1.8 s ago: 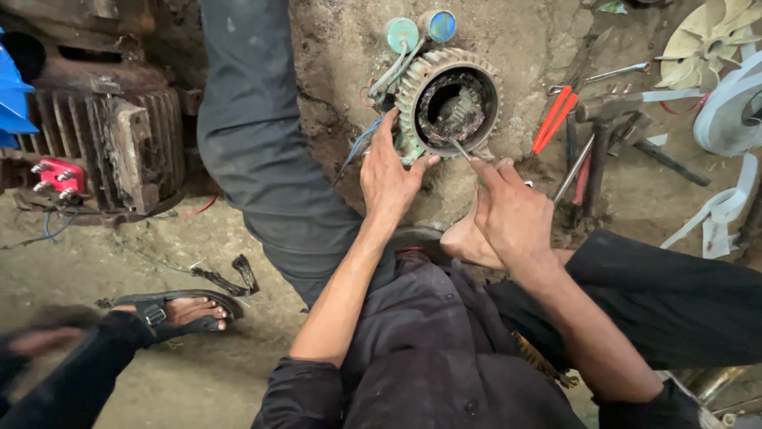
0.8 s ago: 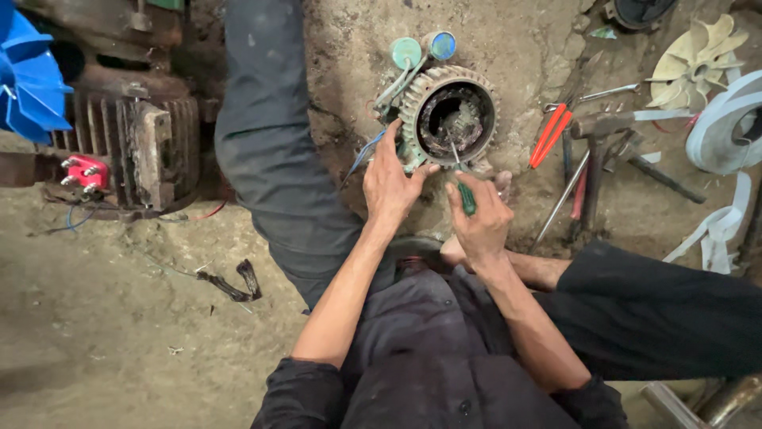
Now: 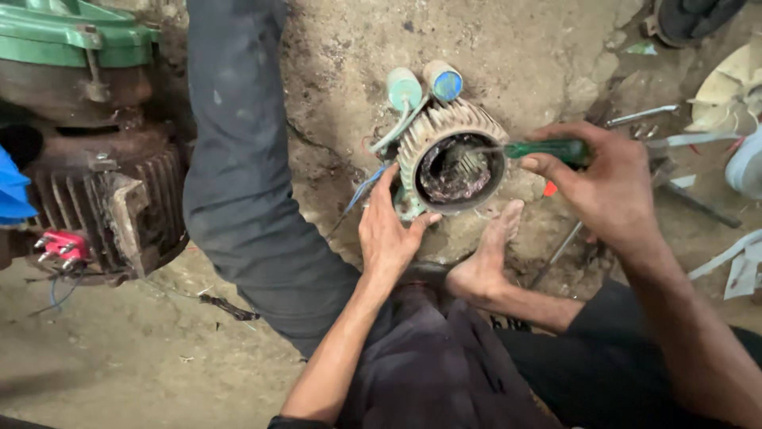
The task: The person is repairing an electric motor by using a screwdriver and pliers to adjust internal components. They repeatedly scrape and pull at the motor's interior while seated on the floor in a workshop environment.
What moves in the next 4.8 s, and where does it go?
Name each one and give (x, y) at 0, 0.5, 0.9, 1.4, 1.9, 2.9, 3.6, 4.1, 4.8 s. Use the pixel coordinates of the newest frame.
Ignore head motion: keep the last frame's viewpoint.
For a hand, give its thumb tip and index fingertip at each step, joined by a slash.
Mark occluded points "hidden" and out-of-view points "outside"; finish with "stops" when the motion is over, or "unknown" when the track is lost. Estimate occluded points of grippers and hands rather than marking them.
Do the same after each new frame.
green-handled screwdriver: (524, 149) (639, 259) (599, 298) (578, 289) (568, 288) (522, 234) (496, 227) (483, 238) (466, 251)
small finned motor housing with two capacitors: (452, 160) (460, 156) (444, 163) (437, 159) (451, 161) (458, 159) stops
left hand: (437, 216)/(390, 164) (469, 223)/(469, 180) (441, 225)/(436, 156) (436, 204)/(439, 154) (453, 190)/(461, 153) (402, 218)/(396, 196) (411, 210)/(404, 187) (429, 208)/(399, 179) (429, 210)/(402, 179)
right hand: (527, 167)/(535, 140) (652, 266)/(652, 252) (604, 310)/(609, 290) (575, 305)/(583, 282) (566, 301)/(577, 277) (529, 252)/(538, 234) (495, 243)/(506, 225) (484, 229)/(491, 205) (462, 243)/(470, 234)

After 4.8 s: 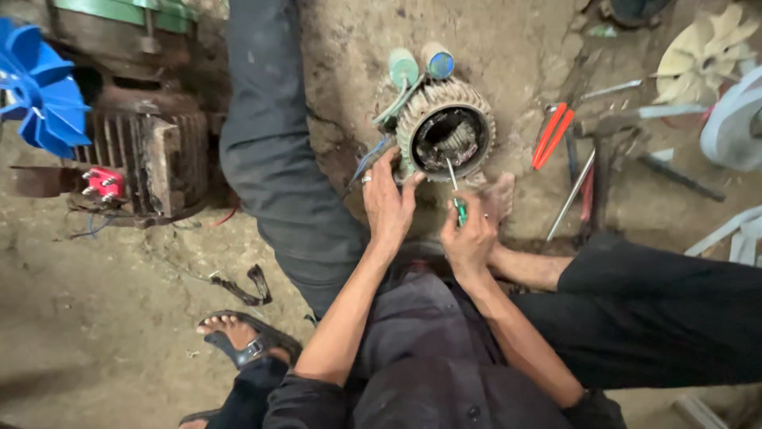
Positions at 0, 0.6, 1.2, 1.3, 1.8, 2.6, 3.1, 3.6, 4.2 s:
green-handled screwdriver: (457, 198) (461, 118) (455, 173) (462, 178) (493, 203) hidden hidden (540, 239) (540, 239)
orange-handled cutting pliers: (563, 111) (563, 111) (563, 111) (563, 111) (563, 111) (567, 117) (513, 201) (473, 176) (448, 127)
left hand: (422, 165)/(395, 139) (425, 164)/(397, 138) (422, 164)/(396, 139) (422, 165)/(396, 140) (422, 168)/(396, 143) (426, 202)/(417, 184) (501, 196)/(512, 204) (476, 188)/(500, 194) (465, 146)/(503, 154)
right hand: (454, 195)/(460, 184) (464, 111)/(470, 102) (452, 178)/(465, 169) (457, 154)/(469, 143) (493, 210)/(508, 200) (546, 132)/(576, 132) (532, 246)/(517, 213) (515, 202)/(496, 181) (495, 129)/(492, 136)

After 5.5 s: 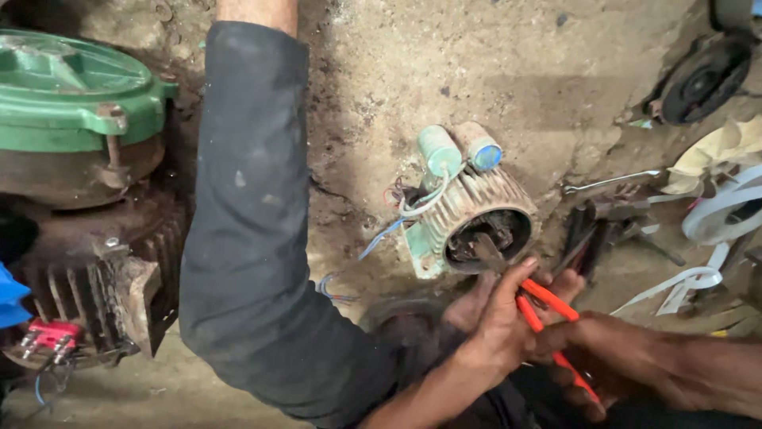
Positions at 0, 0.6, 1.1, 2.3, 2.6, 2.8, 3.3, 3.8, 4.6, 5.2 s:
orange-handled cutting pliers: (522, 286) (506, 289) hidden (508, 250) (551, 300) (548, 301) (542, 289) (558, 288) (536, 288) (531, 309)
left hand: (528, 263)/(539, 282) (525, 252)/(529, 245) outside (473, 237)/(475, 230) (520, 291)/(536, 305) (525, 298)/(544, 304) (519, 275)/(544, 285) (538, 259)/(563, 259) (533, 279)/(543, 287) (507, 310)/(496, 296)
right hand: (534, 343)/(555, 363) (496, 335)/(510, 343) (310, 172)/(321, 141) (564, 226)/(557, 236) (588, 308)/(584, 317) (589, 307)/(580, 314) (571, 280)/(580, 291) (559, 268)/(560, 287) (534, 293)/(539, 317) (531, 326)/(516, 336)

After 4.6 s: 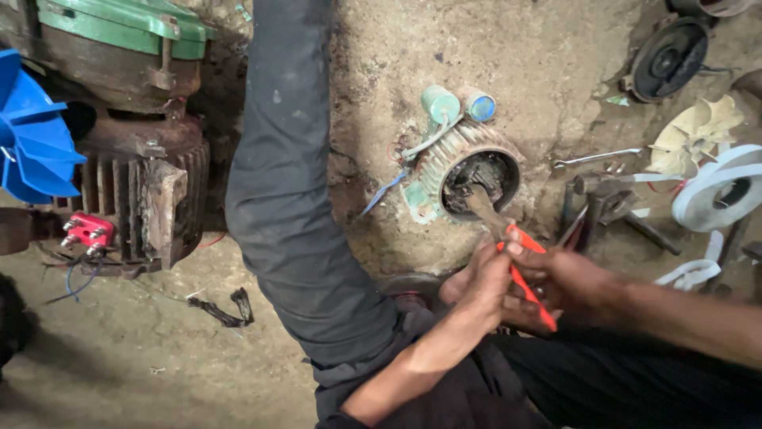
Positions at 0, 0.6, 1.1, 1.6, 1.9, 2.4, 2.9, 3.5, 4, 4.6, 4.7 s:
orange-handled cutting pliers: (508, 236) (500, 252) (486, 280) (591, 223) (573, 197) stops
left hand: (510, 235)/(524, 247) (487, 265)/(478, 257) (468, 228)/(458, 199) (481, 211)/(484, 160) (477, 205)/(467, 159) (419, 214)/(422, 198) (493, 205)/(463, 151) (496, 203)/(462, 149) (481, 195)/(460, 146) (441, 262)/(442, 247) (441, 263)/(446, 251)
right hand: (510, 245)/(515, 269) (510, 283)/(498, 297) (495, 320)/(486, 316) (578, 231)/(584, 225) (505, 224)/(518, 205) (479, 206)/(475, 199) (498, 200)/(552, 180) (499, 211)/(541, 183) (490, 194)/(536, 170) (576, 227)/(599, 224) (577, 235)/(597, 231)

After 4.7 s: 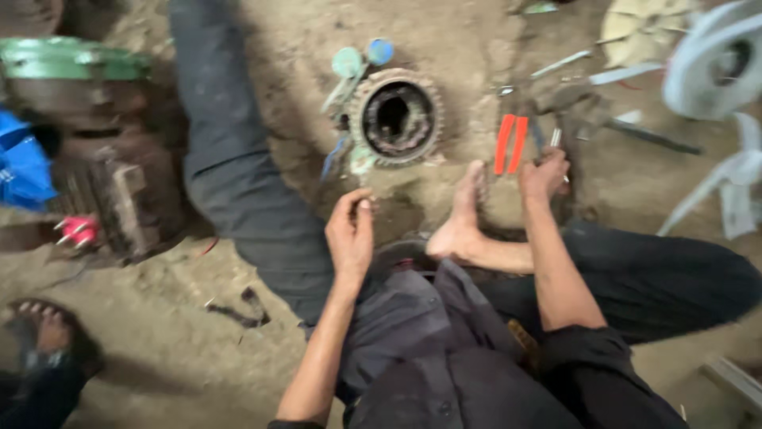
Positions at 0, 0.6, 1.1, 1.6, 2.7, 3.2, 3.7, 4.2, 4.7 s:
green-handled screwdriver: (541, 202) (541, 202) (541, 202) hidden (454, 152) (422, 147) (404, 117) (412, 145) (417, 166)
left hand: (363, 198)/(366, 188) (356, 192)/(360, 181) (357, 185)/(360, 174) (360, 185)/(362, 175) (349, 188)/(352, 176) (345, 177)/(348, 169) stops
right hand: (531, 159)/(548, 148) (527, 145)/(540, 140) (490, 188)/(496, 192) (534, 203)/(552, 192) (469, 156)/(474, 143) (436, 162)/(429, 146) (398, 125)/(402, 113) (411, 158)/(415, 149) (423, 173)/(427, 159)

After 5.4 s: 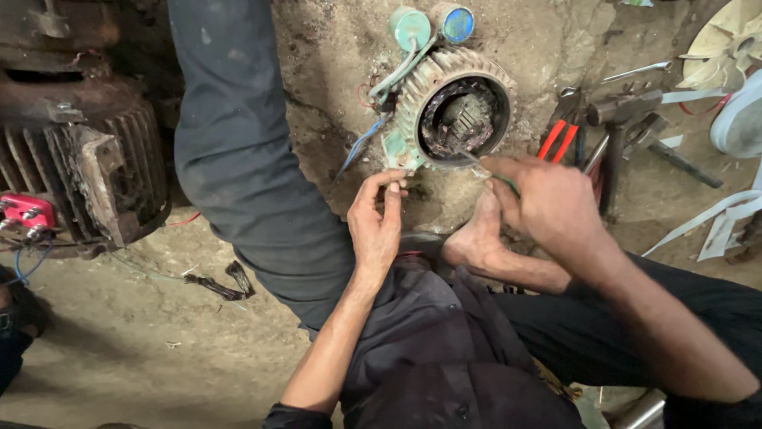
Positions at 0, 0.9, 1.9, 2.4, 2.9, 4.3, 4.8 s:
green-handled screwdriver: (491, 173) (490, 172) (583, 248) (586, 239) (532, 203) hidden hidden
orange-handled cutting pliers: (566, 125) (566, 125) (566, 125) (566, 125) (565, 117) (495, 170) (493, 131)
left hand: (394, 185)/(400, 175) (396, 186)/(401, 176) (459, 121)/(455, 115) (479, 53)/(483, 37) (405, 214)/(415, 212) (490, 211)/(504, 216) (507, 163)/(529, 167)
right hand: (490, 181)/(484, 161) (503, 168)/(500, 163) (583, 262)/(588, 238) (575, 251)/(588, 230) (540, 160)/(574, 150) (540, 185)/(533, 159) (532, 118)/(519, 109)

